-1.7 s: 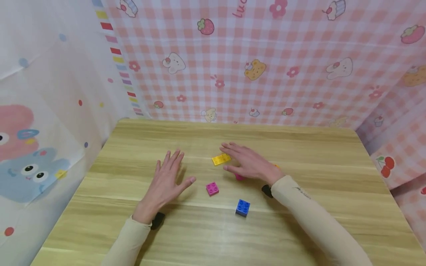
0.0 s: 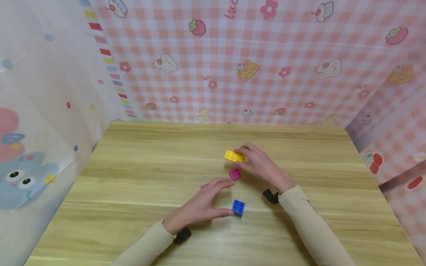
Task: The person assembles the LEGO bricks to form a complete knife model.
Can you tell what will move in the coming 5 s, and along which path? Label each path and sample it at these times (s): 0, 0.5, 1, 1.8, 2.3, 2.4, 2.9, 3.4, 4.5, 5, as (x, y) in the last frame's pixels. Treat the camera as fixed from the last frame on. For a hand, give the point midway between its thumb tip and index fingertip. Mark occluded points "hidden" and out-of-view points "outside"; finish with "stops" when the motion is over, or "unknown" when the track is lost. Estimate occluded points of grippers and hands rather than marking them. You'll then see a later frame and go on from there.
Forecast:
long yellow LEGO plate: (235, 157) (242, 158) (249, 159) (246, 179) (238, 194) (236, 196) stops
blue LEGO brick: (238, 208) (238, 208) (234, 203) (232, 200) (232, 203) stops
left hand: (232, 194) (237, 202) (233, 200) (230, 198) (230, 198) (230, 198) (229, 198) (230, 198) (228, 195) (227, 195)
right hand: (233, 157) (240, 158) (246, 159) (244, 178) (235, 192) (234, 194) (231, 196) (231, 196) (248, 166) (247, 168)

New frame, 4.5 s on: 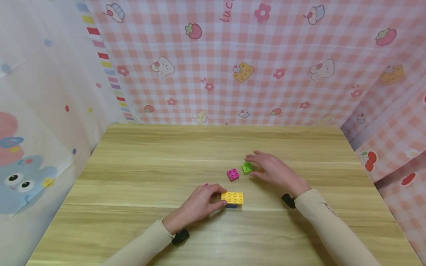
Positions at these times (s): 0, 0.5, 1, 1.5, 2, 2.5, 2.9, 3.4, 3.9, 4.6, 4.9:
lime green LEGO brick: (247, 168) (248, 170) (250, 171) (248, 176) (242, 183) (237, 191) (235, 193) stops
right hand: (245, 166) (244, 168) (246, 170) (244, 176) (239, 183) (234, 190) (231, 191) (230, 192) (229, 194) (229, 194) (232, 193)

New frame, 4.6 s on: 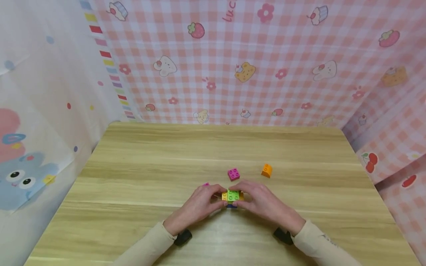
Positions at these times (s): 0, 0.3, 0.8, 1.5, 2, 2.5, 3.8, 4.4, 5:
magenta LEGO brick: (206, 185) (206, 185) (206, 185) (206, 185) (205, 189) (208, 191) (226, 194) (233, 194) (235, 193)
left hand: (226, 195) (226, 195) (216, 186) (210, 184) (205, 188) (208, 188) (224, 191) (231, 191) (233, 190)

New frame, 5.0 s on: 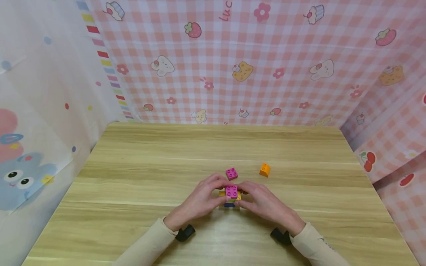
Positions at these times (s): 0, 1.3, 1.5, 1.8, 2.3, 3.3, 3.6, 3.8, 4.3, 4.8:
right hand: (231, 192) (239, 176) (235, 170) (229, 168) (228, 169) (232, 170) (232, 170) (233, 170) (236, 171) (235, 173)

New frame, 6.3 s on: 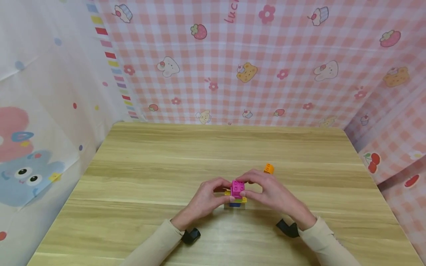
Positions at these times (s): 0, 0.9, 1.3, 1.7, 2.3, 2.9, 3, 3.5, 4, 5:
right hand: (236, 187) (234, 190) (237, 186) (259, 170) (265, 163) (264, 165) (264, 166) (267, 166) (268, 165) (261, 171)

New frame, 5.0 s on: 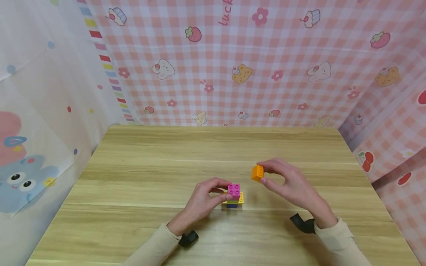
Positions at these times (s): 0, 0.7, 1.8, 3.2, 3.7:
lime green LEGO brick: (233, 202) (233, 202) (233, 202) (232, 202) (228, 192)
magenta LEGO brick: (234, 198) (234, 198) (234, 198) (233, 199) (228, 187)
magenta LEGO brick: (234, 191) (234, 191) (234, 195) (233, 196) (228, 181)
orange curved LEGO brick: (258, 173) (245, 181) (233, 186) (232, 186) (227, 170)
left hand: (231, 188) (230, 188) (230, 189) (230, 189) (209, 180)
right hand: (256, 172) (244, 179) (232, 185) (232, 187) (229, 171)

